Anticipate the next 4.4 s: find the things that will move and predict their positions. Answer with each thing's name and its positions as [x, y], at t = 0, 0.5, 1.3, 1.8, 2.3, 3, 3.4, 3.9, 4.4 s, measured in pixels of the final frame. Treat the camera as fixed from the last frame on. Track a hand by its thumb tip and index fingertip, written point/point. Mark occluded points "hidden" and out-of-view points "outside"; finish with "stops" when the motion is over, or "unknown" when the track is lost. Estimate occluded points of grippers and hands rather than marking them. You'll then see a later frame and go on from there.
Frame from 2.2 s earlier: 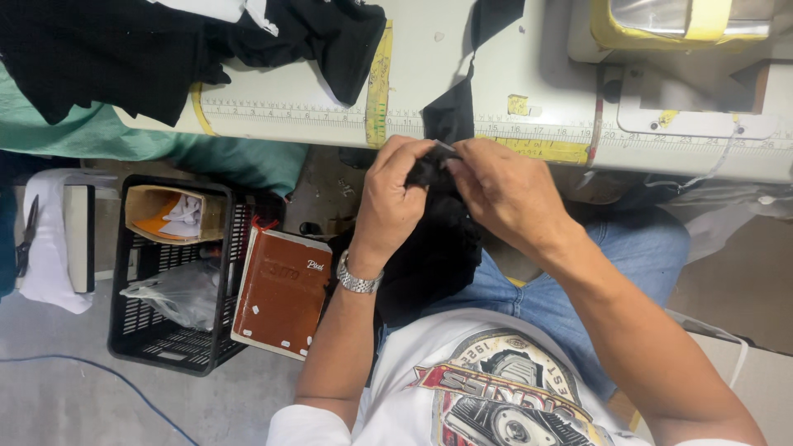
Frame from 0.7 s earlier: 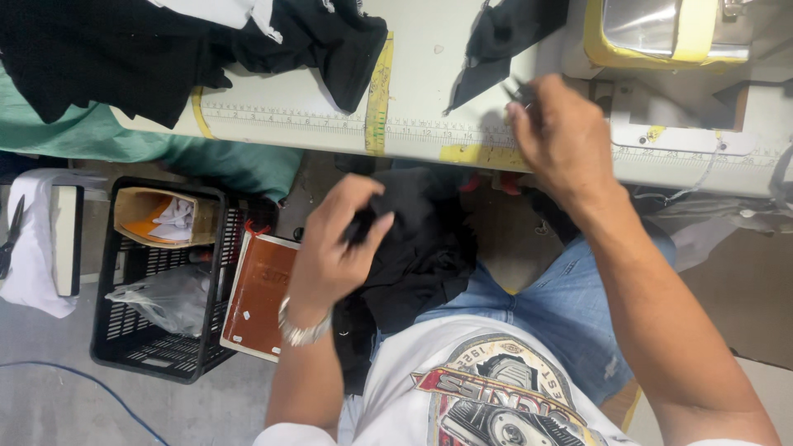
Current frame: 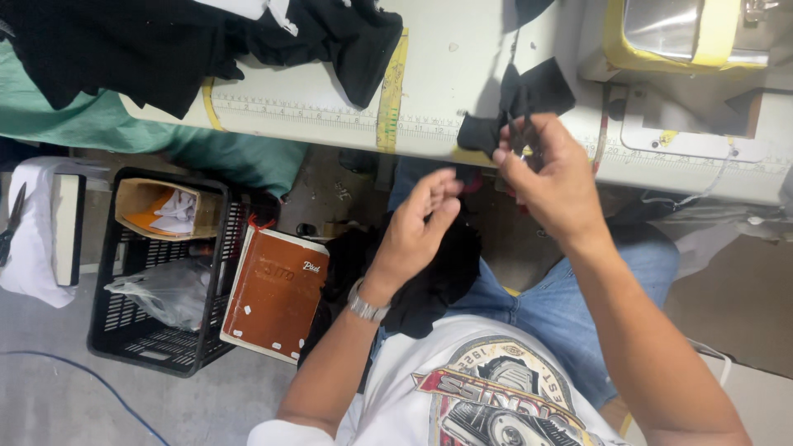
thread snips: [518, 136] [497, 159] [501, 136] [459, 163] [509, 103] [524, 130] [480, 116] [458, 184] [475, 174]
chain of black fabric strips: [514, 102] [483, 139] [471, 115] [493, 99] [501, 92] [481, 107] [467, 116] [465, 128] [463, 132]
left hand: [460, 211]/[457, 179] [444, 178]/[451, 171] [449, 179]/[443, 169] [461, 177]/[456, 134] [450, 185]/[456, 177] [464, 198]/[467, 186] [450, 215]/[452, 203] [445, 226]/[446, 216] [447, 218]/[443, 177]
right hand: [499, 160]/[508, 138] [503, 179]/[505, 161] [511, 158]/[511, 146] [471, 181]/[471, 166] [521, 125]/[529, 114] [509, 153]/[515, 127] [484, 148]/[481, 100] [470, 206]/[470, 181] [476, 197]/[481, 177]

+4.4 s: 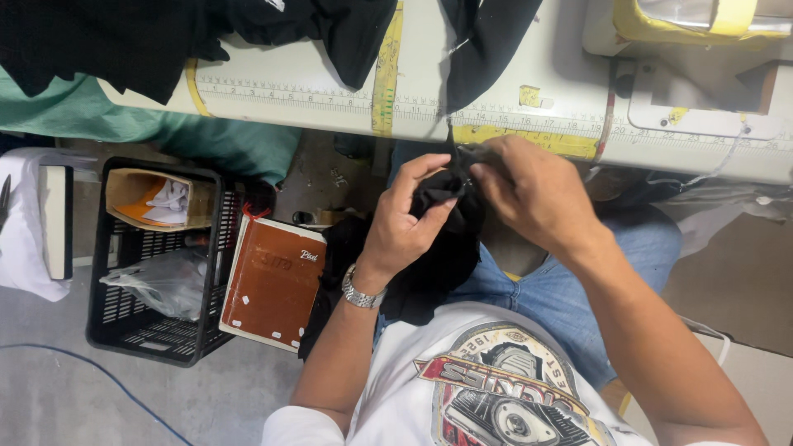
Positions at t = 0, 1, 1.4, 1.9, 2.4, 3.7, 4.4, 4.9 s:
thread snips: [477, 156] [471, 183] [492, 138] [526, 76] [514, 137] [497, 137] [486, 146] [481, 133]
chain of black fabric strips: [465, 111] [470, 109] [472, 104] [494, 47] [473, 111] [482, 83] [486, 90] [476, 115]
left hand: [448, 202]/[444, 160] [445, 214]/[442, 165] [438, 200]/[443, 181] [396, 291]/[406, 264] [474, 253]/[454, 212] [433, 173]/[442, 156] [451, 161]/[461, 142] [459, 179]/[458, 138]
right hand: [478, 180]/[483, 159] [468, 201]/[469, 182] [500, 156]/[506, 151] [519, 102]/[534, 87] [502, 161]/[510, 135] [506, 155]/[510, 143] [500, 162]/[497, 151] [491, 151]/[491, 136]

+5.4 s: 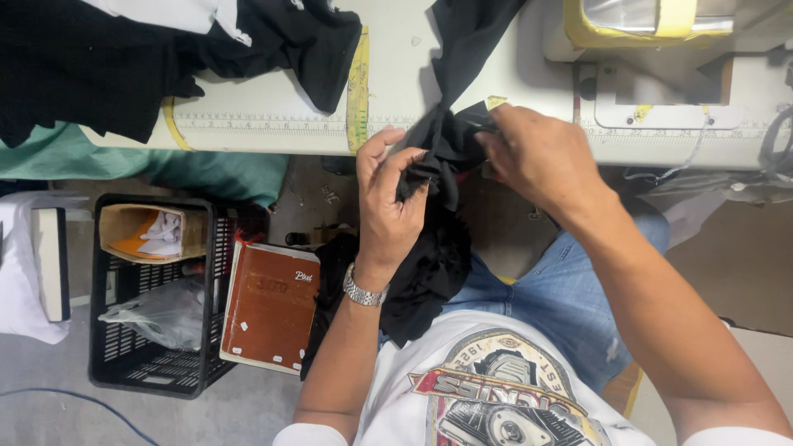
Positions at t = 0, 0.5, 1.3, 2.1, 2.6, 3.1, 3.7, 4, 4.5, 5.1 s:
thread snips: [483, 125] [463, 150] [479, 186] [509, 108] [492, 130] [465, 191] [443, 158] [438, 164] [446, 136] [458, 141]
chain of black fabric strips: [452, 118] [466, 97] [457, 106] [480, 74] [481, 91] [473, 115] [475, 120] [474, 121] [446, 118] [453, 84]
left hand: [426, 174]/[426, 158] [444, 174]/[430, 119] [407, 194]/[433, 182] [374, 296]/[391, 273] [461, 276]/[441, 223] [443, 183]/[451, 164] [426, 200]/[427, 187] [446, 182]/[439, 153] [412, 191]/[405, 202] [427, 193]/[431, 186]
right hand: [496, 139]/[494, 131] [469, 164]/[473, 148] [487, 203]/[482, 177] [513, 129]/[516, 119] [498, 155]/[495, 129] [467, 217]/[456, 181] [456, 182]/[455, 164] [449, 185]/[453, 171] [462, 152]/[463, 148] [475, 154]/[473, 150]

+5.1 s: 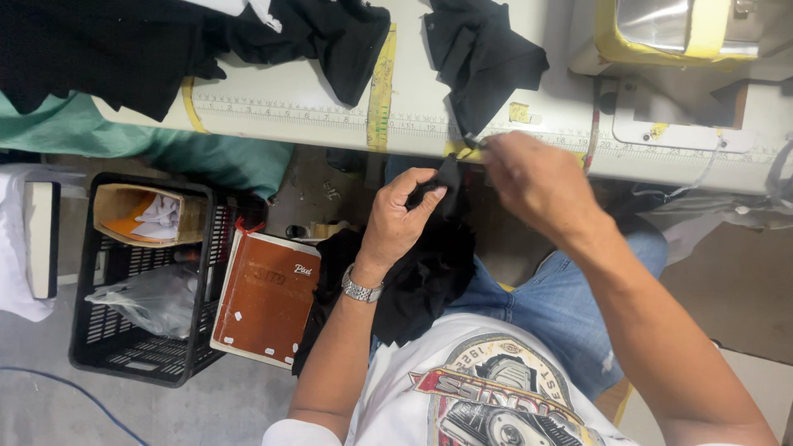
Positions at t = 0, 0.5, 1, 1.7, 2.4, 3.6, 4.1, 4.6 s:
thread snips: [476, 144] [491, 138] [497, 116] [435, 147] [430, 162] [440, 107] [438, 103] [483, 88]
chain of black fabric strips: [477, 87] [470, 107] [459, 111] [423, 98] [438, 105] [429, 101] [431, 108] [464, 103]
left hand: [442, 193]/[446, 186] [456, 205]/[458, 195] [426, 171]/[428, 170] [394, 182]/[392, 177] [407, 189]/[390, 149] [410, 205]/[418, 188] [407, 186]/[410, 169] [437, 192]/[442, 170]
right hand: [492, 157]/[490, 154] [485, 168]/[486, 134] [482, 138]/[490, 117] [446, 164]/[447, 151] [433, 181]/[434, 163] [445, 134]/[453, 119] [454, 120]/[461, 108] [483, 105]/[502, 77]

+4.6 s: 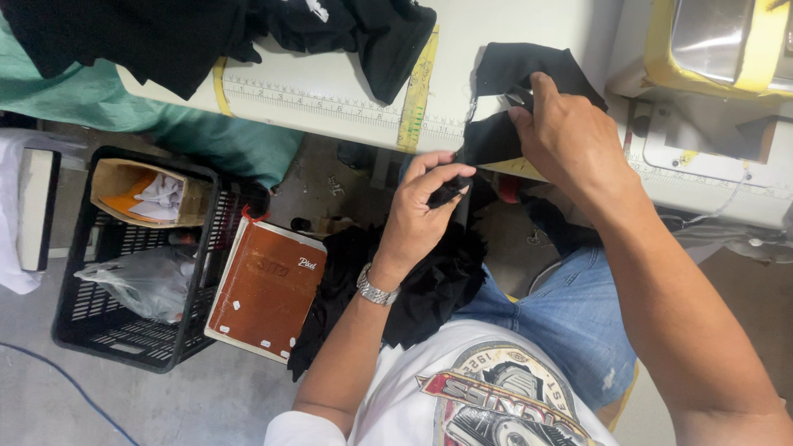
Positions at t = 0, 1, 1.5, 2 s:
thread snips: [520, 99] [504, 98] outside hidden
left hand: [465, 198]/[474, 177] [483, 136]/[508, 127] unknown
right hand: [520, 116]/[540, 89] [510, 118]/[515, 113] outside outside

